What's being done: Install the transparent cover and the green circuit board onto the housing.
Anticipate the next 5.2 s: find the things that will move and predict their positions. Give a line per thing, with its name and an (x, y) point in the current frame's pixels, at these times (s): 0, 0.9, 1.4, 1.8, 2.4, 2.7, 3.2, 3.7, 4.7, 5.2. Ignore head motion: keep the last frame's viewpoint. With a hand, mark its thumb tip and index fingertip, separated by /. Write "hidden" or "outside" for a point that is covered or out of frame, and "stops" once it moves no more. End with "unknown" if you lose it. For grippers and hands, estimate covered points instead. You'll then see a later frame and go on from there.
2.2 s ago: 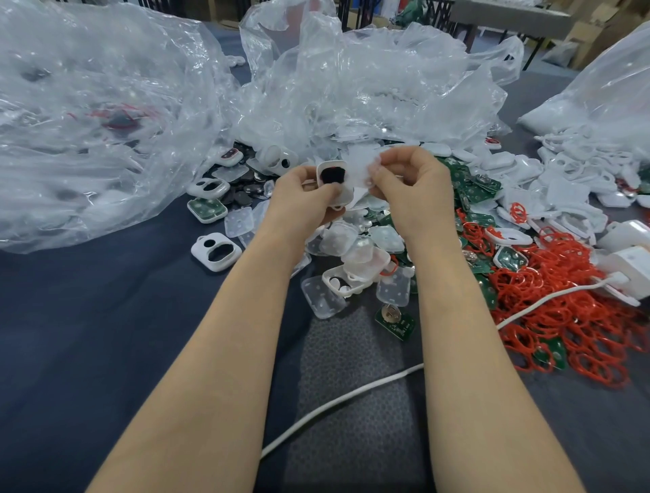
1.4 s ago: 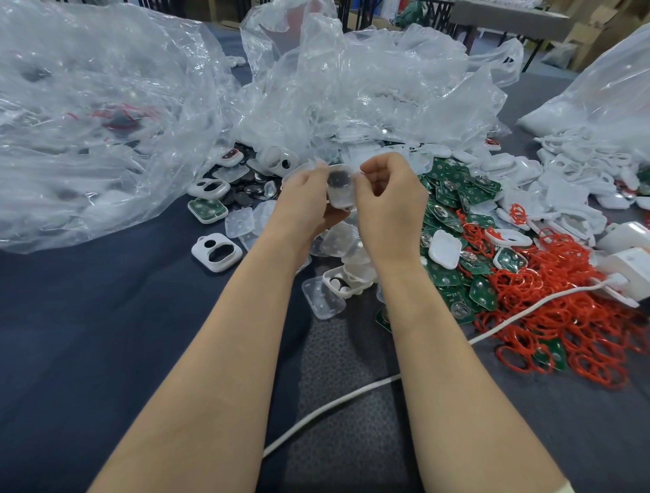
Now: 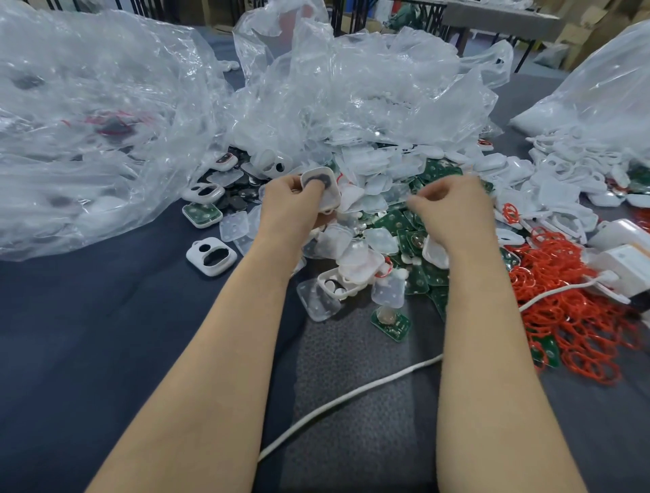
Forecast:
white housing with dark oval window: (321, 189) (330, 190) (329, 189) (334, 190) (341, 200) (341, 200) (341, 201) (341, 200) (289, 178) (310, 187)
green circuit board: hidden (376, 170) (369, 161) (361, 169) (346, 188) (343, 193) (341, 196) (341, 196) (291, 175) (311, 185)
left hand: (318, 186)/(327, 190) (321, 177)/(330, 186) (329, 188)/(334, 185) (316, 184)/(334, 185) (326, 184)/(343, 184) (326, 187)/(341, 184) (329, 188)/(343, 185) (330, 189)/(343, 185) (284, 170)/(285, 168) (308, 175)/(306, 171)
right hand: (407, 196)/(412, 196) (386, 171)/(373, 159) (372, 176)/(378, 151) (375, 175)/(378, 162) (360, 175)/(348, 168) (358, 177)/(344, 173) (355, 180)/(339, 176) (355, 180)/(344, 175) (386, 171)/(383, 170) (442, 214)/(436, 208)

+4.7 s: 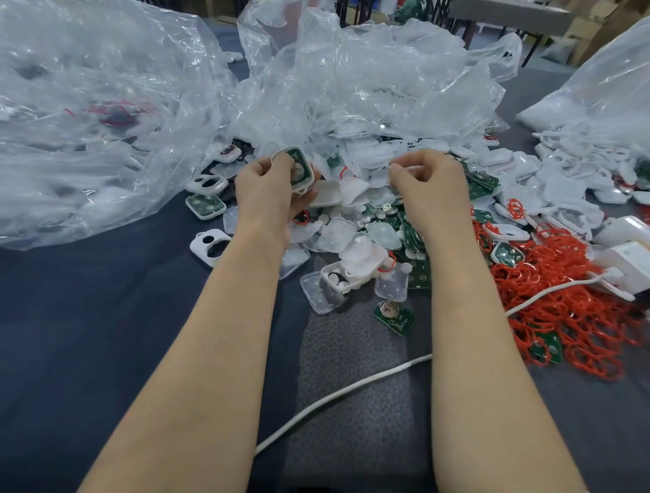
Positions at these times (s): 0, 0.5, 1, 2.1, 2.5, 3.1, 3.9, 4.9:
white housing with dark oval window: (294, 171) (314, 179) (327, 186) (330, 194) (334, 191) (340, 191) (348, 186) (356, 183)
green circuit board: (296, 168) (315, 177) (328, 185) (330, 193) (334, 188) (340, 189) (347, 183) (355, 180)
white back cover: (448, 242) (448, 242) (429, 239) (365, 168) (371, 168) (379, 167) (377, 211) (377, 211)
left hand: (288, 162)/(290, 160) (312, 167)/(311, 163) (326, 176)/(328, 172) (328, 173)/(333, 179) (317, 184)/(335, 177) (343, 186)/(344, 174) (349, 185)/(353, 170) (355, 189)/(357, 170)
right hand: (391, 164)/(388, 163) (446, 208)/(440, 202) (414, 221)/(425, 229) (374, 166)/(373, 157) (382, 168)/(388, 151) (388, 166)/(391, 149) (375, 171)/(370, 169) (366, 171)/(366, 170)

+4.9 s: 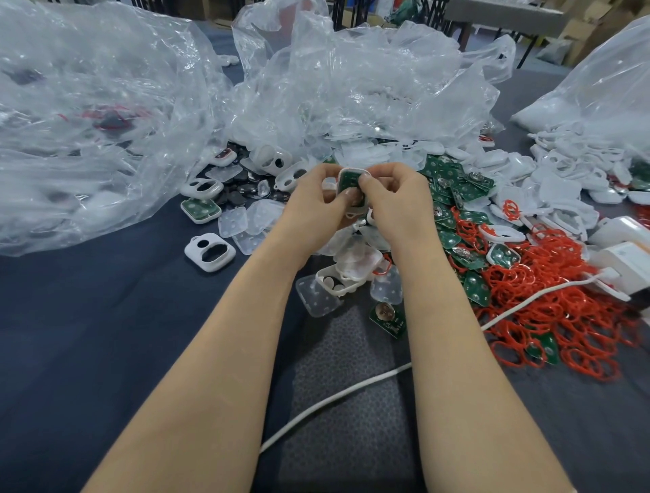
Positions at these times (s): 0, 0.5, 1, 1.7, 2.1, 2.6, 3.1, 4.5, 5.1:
white housing with dark oval window: (351, 186) (351, 187) (350, 184) (320, 177) (329, 183) (338, 192) (348, 187) stops
green circuit board: (350, 183) (348, 183) (348, 181) (320, 175) (329, 181) (333, 187) hidden hidden hidden
white back cover: (371, 217) hidden hidden (380, 208) (386, 176) (349, 182) (349, 183) stops
left hand: (350, 191)/(352, 173) (343, 191)/(352, 172) (342, 187)/(351, 167) (316, 180)/(316, 160) (319, 176)/(329, 170) (330, 184)/(348, 173) (346, 181)/(346, 170) (340, 191)/(368, 172) (336, 182)/(356, 177)
right hand: (361, 173)/(361, 173) (351, 178)/(360, 177) (352, 173)/(359, 171) (373, 209)/(388, 199) (391, 172)/(398, 158) (355, 178)/(352, 164) (352, 178)/(353, 169) (350, 169)/(365, 162) (335, 185)/(356, 152)

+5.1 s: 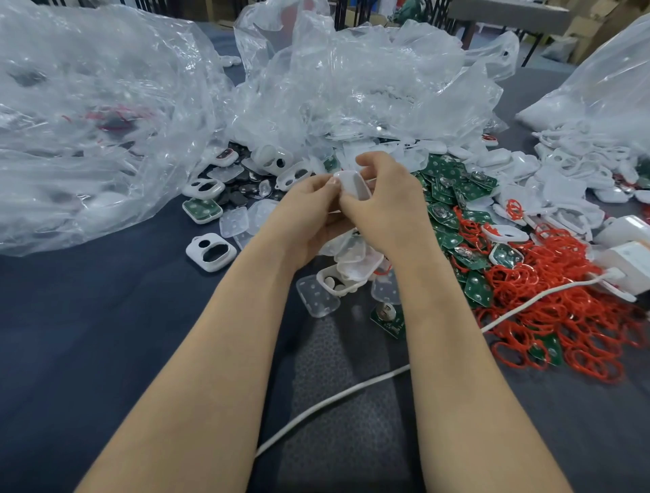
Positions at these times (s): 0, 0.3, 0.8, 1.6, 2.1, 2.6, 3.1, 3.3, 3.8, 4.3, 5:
white housing with dark oval window: (351, 188) (353, 187) (359, 197) (357, 199) (353, 193) (352, 196) (343, 180) (342, 179) (353, 188) (362, 186) (360, 178)
white back cover: (353, 186) (355, 185) (362, 195) (361, 197) (355, 191) (352, 194) (343, 177) (342, 175) (354, 187) (363, 185) (361, 176)
left hand: (337, 182)/(357, 177) (340, 176)/(362, 172) (350, 180)/(366, 184) (345, 185)/(364, 185) (337, 178)/(363, 175) (355, 188)/(365, 171) (342, 174)/(343, 164) (353, 182)/(347, 162) (359, 193)/(363, 165) (343, 180)/(350, 172) (345, 176)/(344, 176)
right hand: (336, 185)/(358, 152) (342, 188)/(354, 155) (368, 177)/(367, 172) (367, 178)/(362, 175) (367, 171)/(358, 171) (362, 176)/(359, 181) (354, 181)/(348, 182) (353, 181)/(345, 180) (362, 169)/(354, 165) (364, 177)/(356, 165) (354, 188)/(353, 176)

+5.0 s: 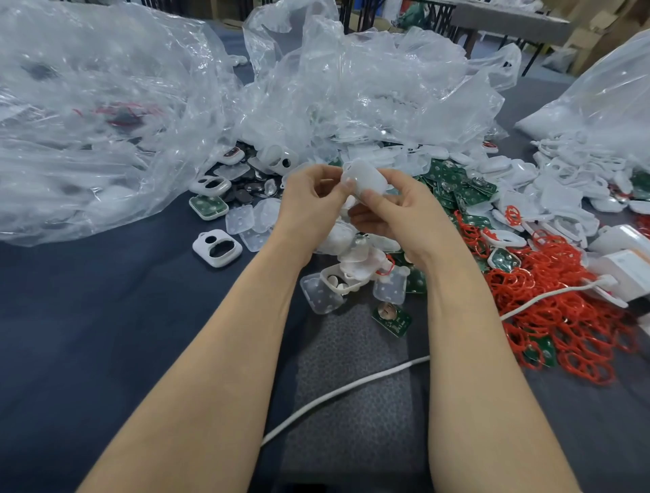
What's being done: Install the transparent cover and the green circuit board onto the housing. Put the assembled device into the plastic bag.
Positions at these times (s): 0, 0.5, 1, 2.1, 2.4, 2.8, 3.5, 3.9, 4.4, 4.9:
white housing with dark oval window: (364, 180) (350, 187) (359, 176) (354, 175) (356, 176) (356, 178) (330, 185) (323, 185) (314, 166) (243, 93)
white back cover: (365, 178) (352, 186) (362, 175) hidden hidden hidden (330, 183) (323, 183) (314, 165) (243, 93)
large clear plastic bag of devices: (109, 123) (109, 123) (109, 123) (109, 123) (109, 123) (109, 123) (109, 123) (109, 123) (109, 123) outside
left hand: (349, 177)/(349, 177) (335, 172)/(339, 180) (347, 173)/(355, 170) (350, 175)/(345, 165) (351, 176)/(349, 163) (350, 176)/(353, 161) (324, 175)/(350, 173) (311, 159)/(332, 172) (284, 130)/(306, 153) (173, 79)/(159, 85)
right hand: (358, 189)/(357, 177) (360, 185)/(344, 192) (368, 181)/(355, 184) (349, 189)/(352, 190) (348, 191)/(350, 189) (356, 184)/(351, 186) (347, 183)/(344, 161) (339, 180)/(337, 167) (310, 174)/(312, 162) (251, 90)/(255, 86)

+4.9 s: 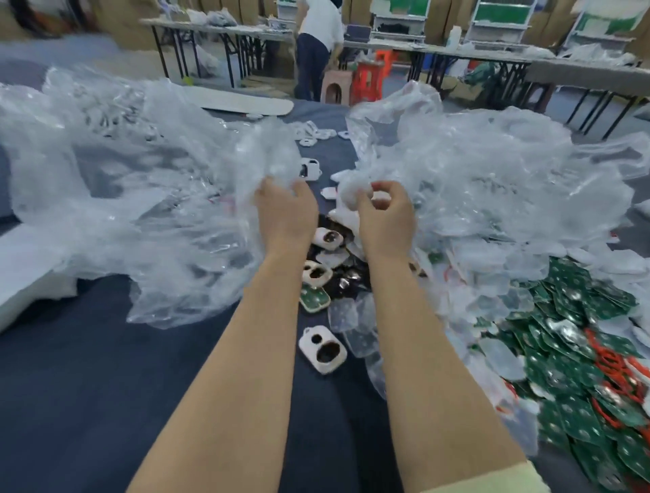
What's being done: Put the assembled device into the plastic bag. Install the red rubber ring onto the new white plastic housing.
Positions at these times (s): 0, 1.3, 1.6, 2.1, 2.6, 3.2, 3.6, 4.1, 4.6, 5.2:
large clear plastic bag of devices: (152, 193) (213, 208) stops
empty white plastic housing: hidden hidden hidden (566, 403) (566, 403) (571, 361) (574, 337) (634, 337) (627, 348) (497, 314)
red rubber ring: hidden hidden hidden hidden hidden hidden hidden hidden (593, 336) (479, 275)
left hand: (293, 179)/(277, 179) (280, 141)/(277, 123) (423, 170)/(436, 159) (425, 282)/(438, 276) (363, 271)/(372, 257) (338, 273)/(341, 259) (490, 280)/(493, 258) (536, 275)/(554, 297) (518, 283)/(537, 290) (436, 270)/(452, 273)

